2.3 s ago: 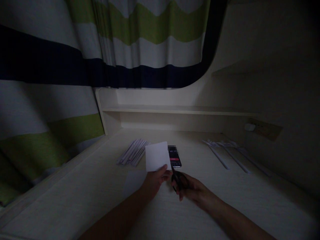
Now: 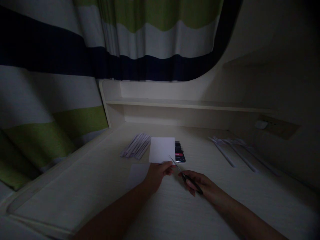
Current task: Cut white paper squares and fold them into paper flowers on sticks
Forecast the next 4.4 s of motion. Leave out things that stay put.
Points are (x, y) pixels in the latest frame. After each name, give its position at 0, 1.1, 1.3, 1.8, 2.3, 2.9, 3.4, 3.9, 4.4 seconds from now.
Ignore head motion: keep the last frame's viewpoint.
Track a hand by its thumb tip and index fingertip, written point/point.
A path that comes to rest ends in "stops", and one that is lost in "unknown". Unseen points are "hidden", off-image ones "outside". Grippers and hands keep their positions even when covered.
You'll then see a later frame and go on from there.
white paper square: (162, 151) (165, 152) (166, 152) (167, 154) (168, 153) (161, 149) (185, 175) (183, 161) (176, 158)
black-handled scissors: (184, 176) (184, 176) (184, 176) (185, 176) (185, 175) (183, 178) (211, 159) (207, 163) (199, 169)
left hand: (172, 162)/(173, 164) (174, 165)/(175, 167) (175, 166)/(176, 168) (177, 167)/(178, 169) (167, 158)/(167, 156) (161, 154)/(160, 153) (178, 176)/(179, 175) (164, 152)/(175, 159) (181, 169)/(182, 172)
right hand: (185, 180)/(178, 178) (183, 182)/(178, 176) (183, 183)/(178, 176) (183, 182)/(178, 175) (183, 181)/(179, 174) (182, 184)/(178, 176) (207, 159)/(202, 156) (197, 166)/(201, 160) (190, 171)/(191, 164)

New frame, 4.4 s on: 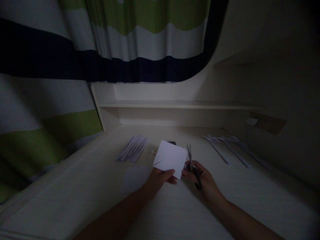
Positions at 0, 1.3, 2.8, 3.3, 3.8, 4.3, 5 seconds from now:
white paper square: (170, 159) (160, 151) (162, 154) (163, 154) (162, 154) (176, 169) (180, 161)
black-handled scissors: (193, 169) (182, 180) (182, 180) (182, 179) (181, 180) (201, 159) (204, 163)
left hand: (176, 170)/(177, 173) (170, 165)/(170, 166) (172, 167)/(174, 171) (174, 168)/(175, 174) (168, 162)/(171, 168) (172, 178)/(175, 174) (179, 178)/(180, 175)
right hand: (184, 171)/(186, 164) (175, 187)/(177, 182) (175, 184)/(178, 181) (175, 184)/(177, 180) (174, 186)/(176, 180) (197, 158)/(193, 158) (194, 166)/(198, 160)

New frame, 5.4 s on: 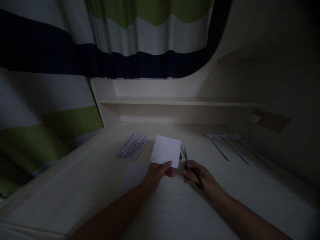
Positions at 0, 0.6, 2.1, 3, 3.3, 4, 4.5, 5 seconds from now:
white paper square: (166, 151) (159, 148) (161, 150) (162, 151) (163, 151) (164, 151) (164, 151) (162, 149)
black-handled scissors: (190, 167) (183, 178) stops
left hand: (171, 162)/(173, 170) (168, 159)/(169, 161) (170, 161)/(172, 166) (171, 162)/(173, 165) (172, 163)/(174, 166) (173, 164)/(175, 168) (173, 164)/(174, 167) (167, 158)/(171, 164)
right hand: (183, 172)/(184, 167) (178, 186)/(178, 180) (176, 184)/(178, 180) (176, 182)/(179, 180) (176, 182)/(179, 180) (177, 182)/(179, 181) (176, 182)/(180, 180) (175, 187)/(177, 180)

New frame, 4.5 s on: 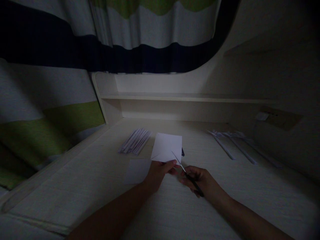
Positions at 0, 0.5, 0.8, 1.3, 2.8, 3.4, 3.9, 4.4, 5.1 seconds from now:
white paper square: (167, 148) (165, 145) (167, 147) (184, 167) (161, 145) (163, 145) (163, 145) (165, 146) (167, 147)
black-handled scissors: (187, 175) (186, 176) (194, 162) (208, 157) (186, 174) stops
left hand: (176, 161)/(177, 164) (171, 155)/(174, 161) (169, 157)/(170, 159) (174, 164)/(177, 165) (173, 157)/(174, 160) (174, 159)/(175, 161) (173, 159)/(175, 161) (175, 161)/(176, 163) (177, 163)/(178, 166)
right hand: (179, 179)/(183, 177) (178, 184)/(180, 178) (188, 165)/(189, 161) (197, 164)/(199, 155) (180, 181)/(179, 175) (180, 180)/(180, 177) stops

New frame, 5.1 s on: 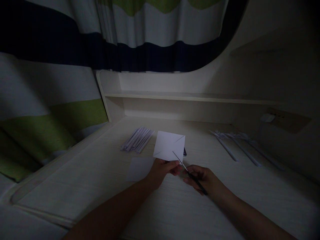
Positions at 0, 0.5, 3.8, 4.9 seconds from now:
white paper square: (170, 146) (170, 146) (180, 160) (179, 165)
black-handled scissors: (190, 173) (191, 173) (174, 179) (174, 179)
left hand: (180, 162)/(180, 165) (174, 157)/(175, 158) unknown
right hand: (182, 180)/(184, 176) (184, 179)/(185, 175) (190, 155)/(192, 158) (191, 166)/(182, 158)

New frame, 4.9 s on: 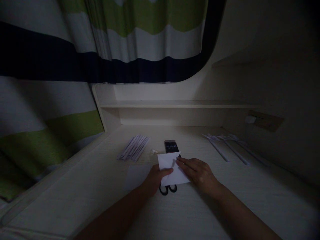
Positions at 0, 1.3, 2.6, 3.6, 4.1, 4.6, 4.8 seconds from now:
white paper square: (173, 169) (173, 169) (175, 171) (177, 185) (175, 187) stops
left hand: (173, 170)/(175, 164) (173, 170)/(174, 170) (175, 173)/(176, 169) (177, 188)/(179, 182) (175, 187)/(177, 183) stops
right hand: (184, 170)/(175, 163) (182, 160)/(182, 167) (176, 168)/(181, 171) (180, 170)/(178, 167) (182, 178)/(176, 180) (182, 180)/(175, 184) (182, 180)/(176, 185)

